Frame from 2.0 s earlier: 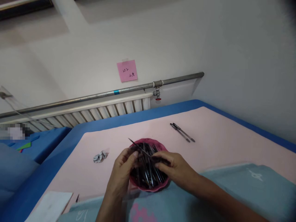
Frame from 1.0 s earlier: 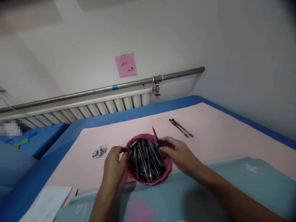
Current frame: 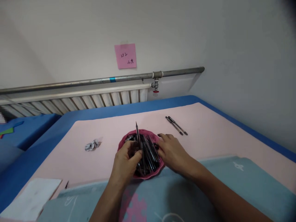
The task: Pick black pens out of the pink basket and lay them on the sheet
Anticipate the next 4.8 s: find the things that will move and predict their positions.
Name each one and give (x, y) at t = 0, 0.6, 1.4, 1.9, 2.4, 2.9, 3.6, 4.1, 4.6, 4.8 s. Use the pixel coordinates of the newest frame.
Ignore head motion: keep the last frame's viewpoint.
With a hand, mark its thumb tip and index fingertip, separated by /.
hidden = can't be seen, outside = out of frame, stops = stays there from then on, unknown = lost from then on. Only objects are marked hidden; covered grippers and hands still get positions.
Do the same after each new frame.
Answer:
black pen with clear barrel: (139, 138) (134, 138) (134, 140) (133, 139) (132, 140) (134, 140) (132, 141) (133, 141) (133, 141) (128, 138)
left hand: (142, 150)/(142, 144) (141, 147)/(139, 142) (142, 147)/(140, 142) (141, 147)/(138, 143) (140, 145)/(137, 141) (143, 146)/(140, 142) (142, 146)/(139, 141) (142, 147)/(139, 143) (143, 148)/(141, 144) (136, 144)/(135, 142)
right hand: (159, 148)/(156, 147) (161, 138)/(156, 139) (152, 148)/(151, 142) (151, 156)/(148, 149) (152, 156)/(143, 147) (151, 159)/(148, 154) (151, 155)/(146, 152) (150, 157)/(145, 152) (150, 159)/(145, 155) (152, 148)/(149, 143)

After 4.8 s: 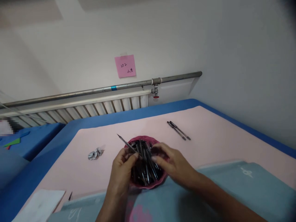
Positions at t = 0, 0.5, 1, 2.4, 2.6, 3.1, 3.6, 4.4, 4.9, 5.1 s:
black pen with clear barrel: (130, 146) (123, 143) (124, 142) (159, 143) (159, 144) (157, 145) (157, 146) (157, 146) (156, 147) (155, 149)
left hand: (138, 153)/(137, 150) (128, 153)/(130, 149) (128, 153)/(130, 149) (127, 171)/(132, 170) (128, 170)/(132, 170) (129, 161)/(133, 160) (124, 166)/(131, 167) (125, 166)/(128, 164) (122, 153)/(120, 147) (124, 153)/(122, 147)
right hand: (155, 156)/(151, 151) (165, 152)/(158, 153) (160, 168)/(163, 175) (156, 150)/(154, 152) (156, 151)/(154, 152) (154, 153)/(155, 157) (155, 154)/(157, 158) (155, 155)/(157, 159) (155, 155)/(156, 159) (153, 159)/(156, 162)

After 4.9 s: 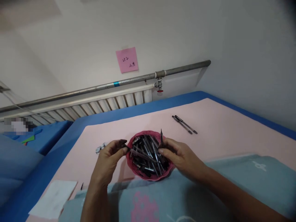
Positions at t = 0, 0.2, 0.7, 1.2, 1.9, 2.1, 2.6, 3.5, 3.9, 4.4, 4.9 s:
black pen with clear barrel: (161, 141) (160, 143) (160, 147) (164, 139) (164, 140) (163, 140) (163, 140) (149, 156) (150, 156) (154, 156) (160, 140)
left hand: (127, 147)/(125, 142) (129, 148)/(127, 142) (132, 147)/(131, 144) (132, 144)/(133, 141) (142, 172)/(148, 176) (143, 172)/(151, 174) (143, 169)/(149, 170) (138, 145)/(136, 144) (141, 146)/(141, 145) (150, 149)/(151, 150) (129, 145)/(129, 145)
right hand: (160, 149)/(162, 153) (159, 153)/(162, 155) (158, 159)/(161, 155) (162, 147)/(165, 146) (161, 148)/(164, 147) (161, 148)/(164, 148) (160, 149)/(163, 148) (154, 164)/(152, 168) (153, 165)/(151, 167) (155, 161)/(154, 165) (160, 146)/(158, 146)

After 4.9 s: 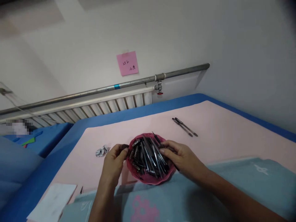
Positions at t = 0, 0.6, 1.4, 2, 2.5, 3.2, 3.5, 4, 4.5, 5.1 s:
black pen with clear barrel: (160, 143) (161, 145) (161, 146) (162, 146) (161, 147) (160, 148) (162, 149) stops
left hand: (129, 147)/(130, 147) (127, 160)/(134, 158) (128, 155)/(132, 155) (131, 155)/(133, 156) (132, 157)/(134, 158) (128, 158)/(133, 159) (124, 162)/(132, 161) (136, 170)/(142, 170) (141, 170)/(141, 173) (139, 171)/(142, 172)

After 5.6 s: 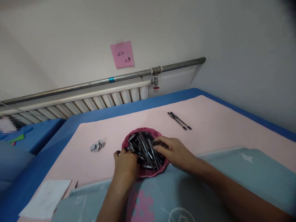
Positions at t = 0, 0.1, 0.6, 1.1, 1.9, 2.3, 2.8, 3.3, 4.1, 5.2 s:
black pen with clear barrel: (157, 143) (157, 143) (158, 143) (158, 144) (155, 147) (146, 153) (147, 152) (149, 150) (140, 147) (139, 146)
left hand: (137, 163)/(139, 164) (137, 164)/(139, 164) (138, 166)/(141, 165) (137, 166)/(142, 163) (125, 145)/(127, 145) (129, 143)/(130, 141) (137, 144)/(137, 142) (140, 142)/(140, 140) (125, 135)/(123, 137) (125, 135)/(124, 137)
right hand: (155, 146)/(152, 147) (155, 146)/(152, 147) (156, 147)/(153, 147) (156, 146)/(153, 148) (154, 149)/(149, 150) (150, 159)/(148, 165) (151, 158)/(148, 162) (151, 155)/(147, 157) (151, 157)/(147, 151) (152, 151)/(148, 154)

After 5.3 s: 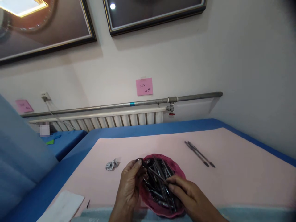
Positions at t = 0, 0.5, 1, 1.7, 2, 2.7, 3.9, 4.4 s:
black pen with clear barrel: (157, 175) (157, 175) (160, 181) (166, 163) (163, 168) (163, 174) (172, 156) (201, 153)
black pen cap: hidden hidden hidden hidden (145, 164) (143, 163) (162, 148) (194, 146)
left hand: (144, 159)/(142, 161) (145, 160)/(142, 162) (146, 162)/(146, 162) (140, 179)/(148, 171) (141, 167)/(145, 163) (137, 166)/(143, 161) (142, 166)/(142, 156) (140, 166)/(140, 161)
right hand: (169, 183)/(164, 186) (168, 188)/(163, 184) (169, 194)/(164, 193) (174, 178)/(169, 173) (172, 181)/(166, 176) (174, 182)/(166, 178) (186, 167)/(181, 166) (215, 160)/(211, 160)

